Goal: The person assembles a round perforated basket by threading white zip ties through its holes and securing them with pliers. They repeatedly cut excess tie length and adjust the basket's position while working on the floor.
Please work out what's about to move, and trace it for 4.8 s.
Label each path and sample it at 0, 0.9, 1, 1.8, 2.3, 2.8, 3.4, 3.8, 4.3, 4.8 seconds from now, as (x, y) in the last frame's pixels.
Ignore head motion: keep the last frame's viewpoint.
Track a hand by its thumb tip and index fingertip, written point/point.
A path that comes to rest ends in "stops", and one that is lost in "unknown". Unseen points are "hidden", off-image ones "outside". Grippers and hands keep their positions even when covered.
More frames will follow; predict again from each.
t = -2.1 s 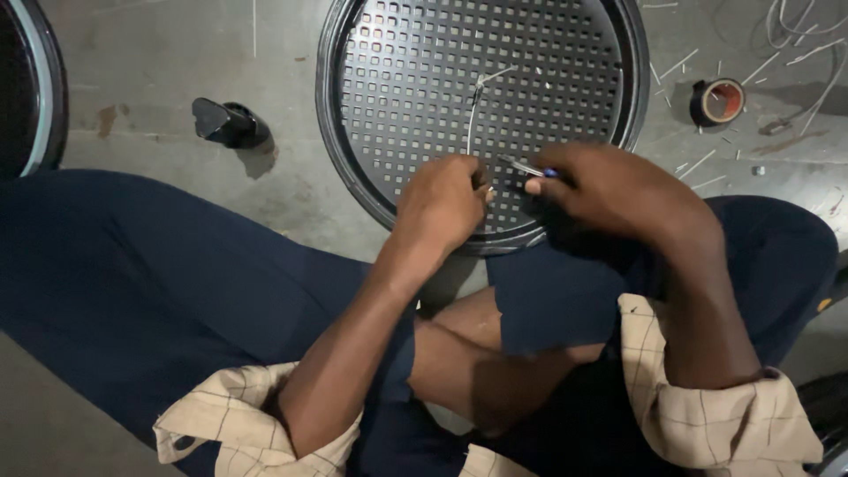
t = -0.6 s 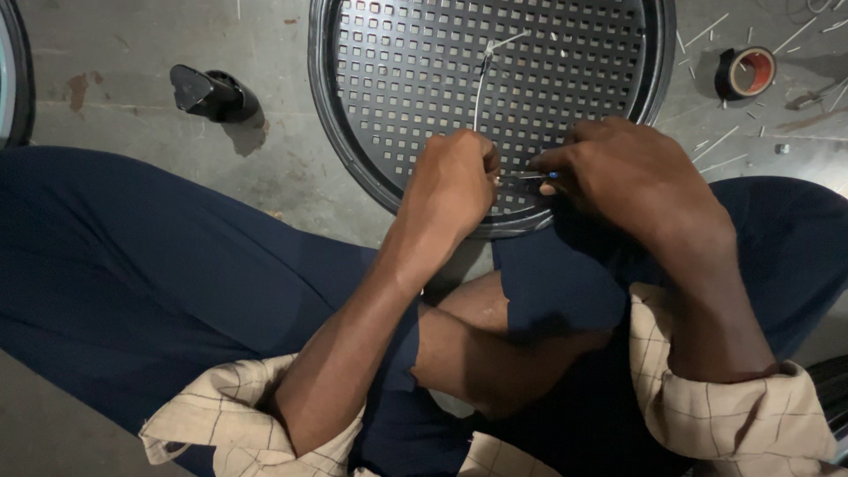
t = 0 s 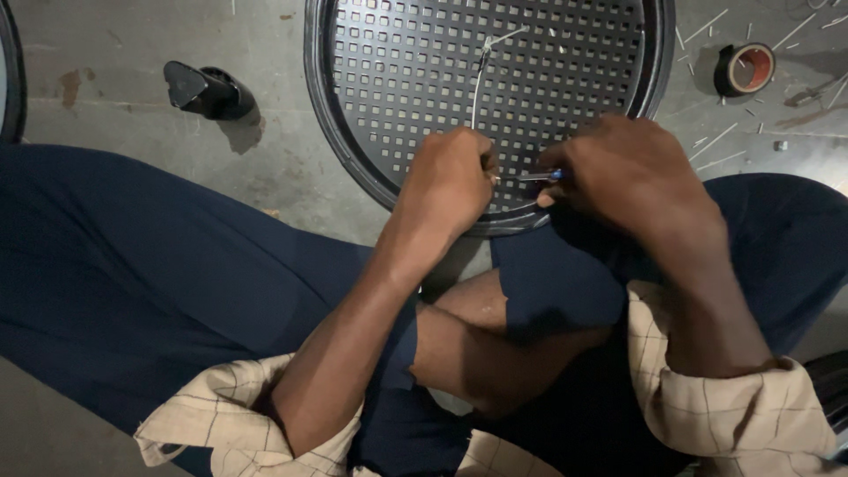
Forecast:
blue-handled wire cutter: (549, 176) (516, 143) (516, 141) (513, 143) (513, 143) (518, 136) (524, 138) (523, 139) (521, 135) (519, 133)
left hand: (487, 168)/(490, 166) (492, 160)/(481, 161) (487, 163)/(480, 164) (485, 159)/(483, 171) (487, 160)/(487, 168) (492, 151)/(485, 159) (486, 158)/(486, 157) (496, 150)/(481, 161) (491, 149)/(482, 152) (499, 149)/(485, 146)
right hand: (567, 193)/(542, 166) (496, 167)/(494, 169) (495, 167)/(495, 174) (497, 164)/(493, 172) (497, 159)/(494, 169) (496, 153)/(490, 160) (500, 154)/(499, 161) (497, 158)/(497, 164) (500, 151)/(497, 159) (500, 150)/(496, 155)

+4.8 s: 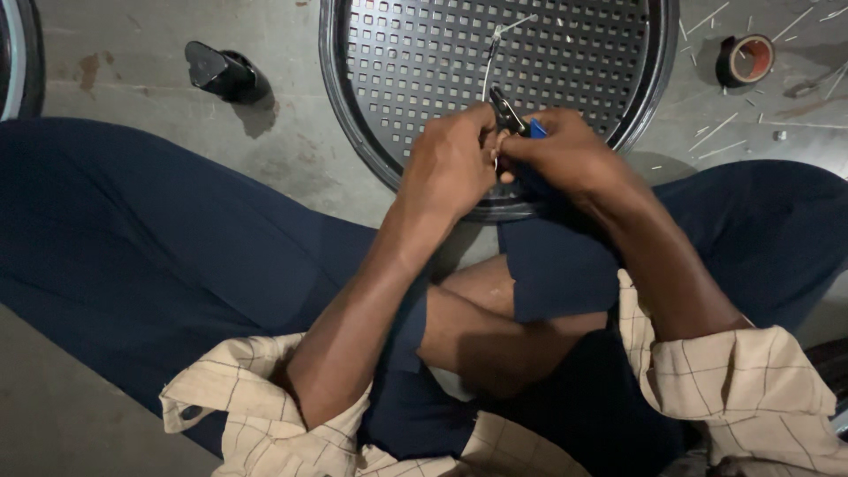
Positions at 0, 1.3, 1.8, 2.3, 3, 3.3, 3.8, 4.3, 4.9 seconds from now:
blue-handled wire cutter: (522, 125) (525, 126) (502, 145) (500, 148) (519, 153) (516, 151) (580, 107) (518, 132) (516, 146)
short white wire with split end: (497, 159) (468, 143) (477, 138) (480, 146) (473, 145) (469, 143) (477, 142) stops
left hand: (502, 139)/(488, 136) (476, 142)/(477, 142) (474, 137)/(482, 141) (473, 136)/(483, 143) (492, 143)/(482, 154) (490, 138)/(484, 152) (485, 141)/(482, 139) (486, 143)/(486, 146) (496, 149)/(475, 162)
right hand: (504, 142)/(500, 147) (530, 143)/(532, 124) (534, 155)/(521, 134) (520, 157)/(519, 139) (516, 164)/(517, 140) (502, 159)/(518, 145) (588, 84)/(597, 52) (543, 139)/(501, 119) (533, 139)/(526, 125)

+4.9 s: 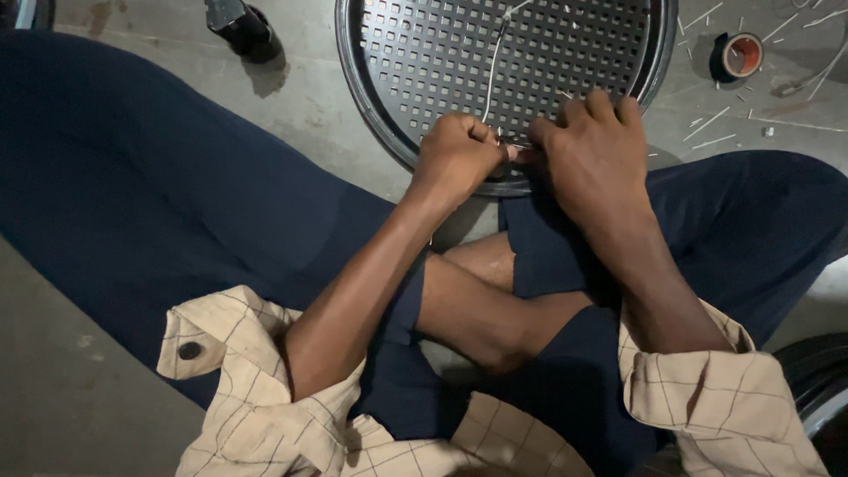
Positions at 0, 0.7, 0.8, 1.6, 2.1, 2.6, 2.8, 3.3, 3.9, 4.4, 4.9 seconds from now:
blue-handled wire cutter: (530, 148) (526, 151) (527, 145) (620, 66) (715, 14) outside (602, 67) (554, 108) stops
long white wire: (493, 72) (493, 72) (493, 72) (493, 72) (507, 48) (500, 48) (523, 64) (516, 47) (521, 49) stops
left hand: (510, 150)/(488, 162) (502, 138)/(501, 151) (507, 135)/(501, 153) (488, 124)/(489, 115) (518, 85)/(502, 83) (517, 74)/(524, 74) (520, 61)/(522, 60) (514, 46)/(514, 43) (509, 51)/(514, 48) stops
right hand: (548, 143)/(541, 128) (520, 161)/(541, 150) (519, 158)/(543, 155) (617, 67)/(620, 64) (708, 20)/(700, 19) (687, 24)/outside (571, 80)/(562, 70) (541, 119)/(548, 91) stops

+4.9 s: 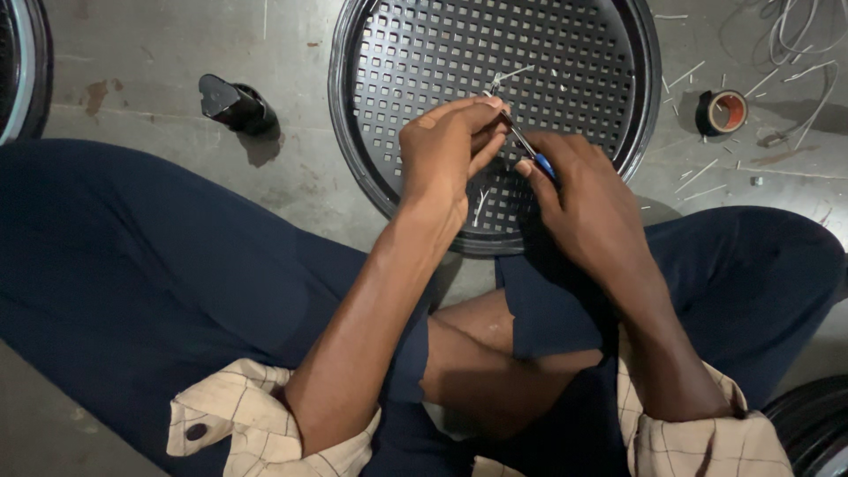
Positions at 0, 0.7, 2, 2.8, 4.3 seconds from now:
blue-handled wire cutter: (534, 155) (557, 117) (594, 98) (557, 124) (538, 149)
long white wire: (502, 107) (513, 119) (538, 105) (528, 93) (511, 114)
left hand: (489, 107)/(496, 103) (503, 111)/(510, 113) (536, 123)/(531, 80) (529, 91)/(524, 89) (533, 116)/(507, 117)
right hand: (524, 167)/(527, 136) (530, 125)/(527, 136) (565, 105)/(568, 105) (555, 141)/(564, 123) (524, 150)/(511, 143)

